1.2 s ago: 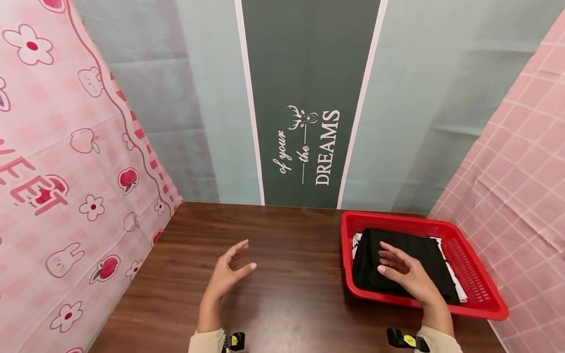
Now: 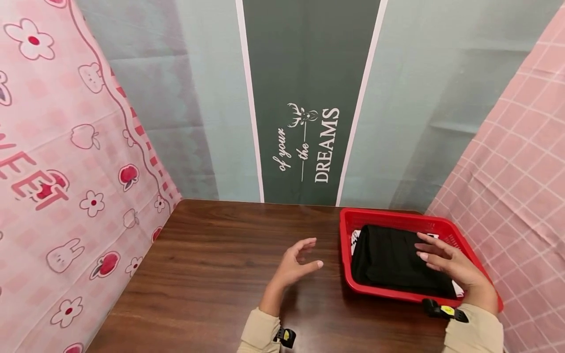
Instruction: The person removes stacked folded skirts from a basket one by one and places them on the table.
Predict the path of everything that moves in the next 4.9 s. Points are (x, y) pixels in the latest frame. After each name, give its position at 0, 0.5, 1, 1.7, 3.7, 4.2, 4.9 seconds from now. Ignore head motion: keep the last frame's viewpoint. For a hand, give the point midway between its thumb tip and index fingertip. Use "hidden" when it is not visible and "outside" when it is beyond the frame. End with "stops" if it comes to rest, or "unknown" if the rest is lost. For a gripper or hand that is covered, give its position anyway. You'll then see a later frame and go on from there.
left hand: (324, 254) (340, 252) (357, 239) (375, 233) (390, 260) (389, 258) (395, 259)
right hand: (429, 247) (436, 243) (450, 243) (458, 242) unknown

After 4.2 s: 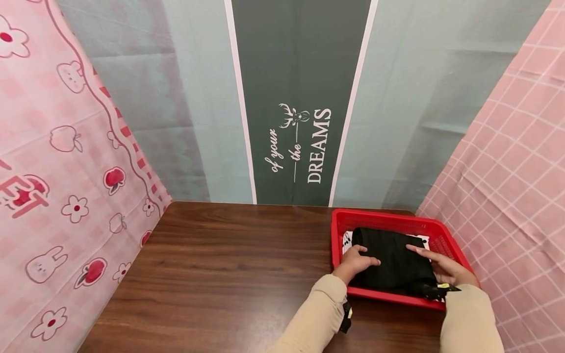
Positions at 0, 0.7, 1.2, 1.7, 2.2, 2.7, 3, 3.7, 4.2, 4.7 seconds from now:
folded black skirt: (390, 260) (389, 261) (398, 257) (403, 250) (397, 251) (374, 248) (364, 247) (340, 241) (325, 234) (311, 231)
left hand: (383, 259) (389, 260) (390, 252) (390, 242) (383, 241) (358, 239) (347, 239) (322, 234) (306, 228) (290, 225)
right hand: (421, 251) (421, 249) (428, 243) (437, 236) (428, 239) (407, 240) (396, 239) (367, 232) (352, 226) (336, 223)

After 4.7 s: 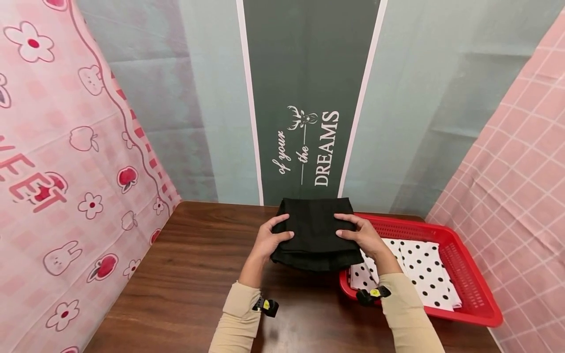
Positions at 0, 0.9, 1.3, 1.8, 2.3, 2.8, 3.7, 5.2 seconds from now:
folded black skirt: (316, 233) (302, 232) (298, 229) (296, 227) (295, 228) (291, 236) stops
left hand: (296, 226) (286, 224) (283, 219) (279, 216) (278, 218) (270, 224) (262, 225) (293, 240)
right hand: (342, 226) (323, 223) (318, 218) (317, 218) (318, 220) (315, 229) (319, 224) (346, 240)

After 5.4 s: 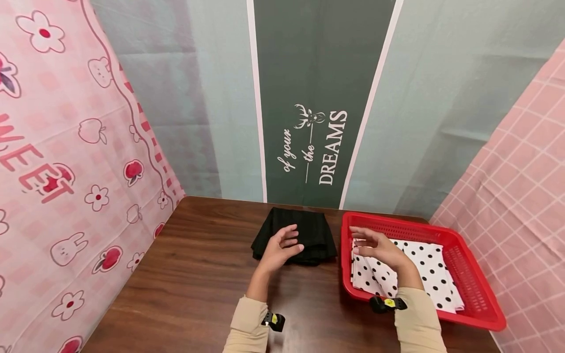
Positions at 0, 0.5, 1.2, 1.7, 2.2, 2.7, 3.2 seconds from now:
left hand: (305, 238) (323, 244) (358, 255) (374, 254) (393, 259) (395, 261) (390, 267)
right hand: (360, 242) (384, 248) (411, 250) (428, 248) (449, 247) (456, 253) unknown

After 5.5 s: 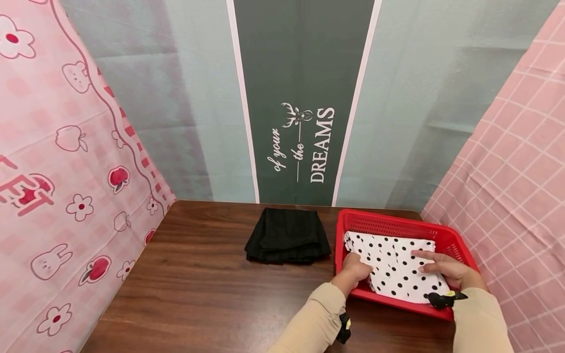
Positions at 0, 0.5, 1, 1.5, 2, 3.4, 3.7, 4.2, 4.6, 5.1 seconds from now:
folded white polka-dot skirt: (397, 266) (395, 262) (406, 257) (409, 253) (404, 259) (341, 265) (327, 267) (307, 274) (291, 282) (281, 292)
left hand: (375, 266) (374, 264) (380, 255) (377, 250) (365, 255) (300, 257) (287, 261) (268, 270) (252, 279) (244, 291)
right hand: (422, 264) (419, 255) (435, 248) (444, 248) (445, 254) (385, 256) (371, 259) (350, 265) (331, 274) (318, 285)

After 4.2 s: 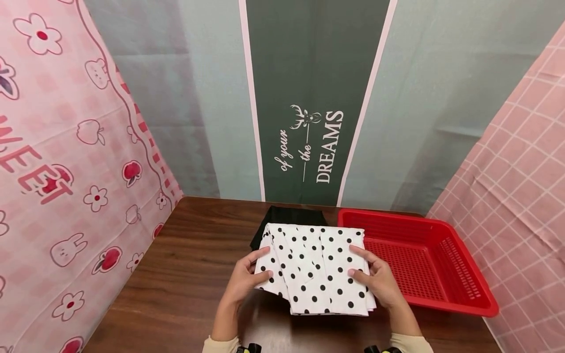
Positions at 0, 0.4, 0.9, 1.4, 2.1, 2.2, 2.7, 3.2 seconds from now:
folded white polka-dot skirt: (314, 269) (298, 276) (288, 286) (284, 292) (279, 290) stops
left hand: (276, 265) (260, 273) (251, 285) (251, 289) (247, 284) stops
right hand: (356, 263) (336, 271) (324, 281) (320, 289) (315, 287) stops

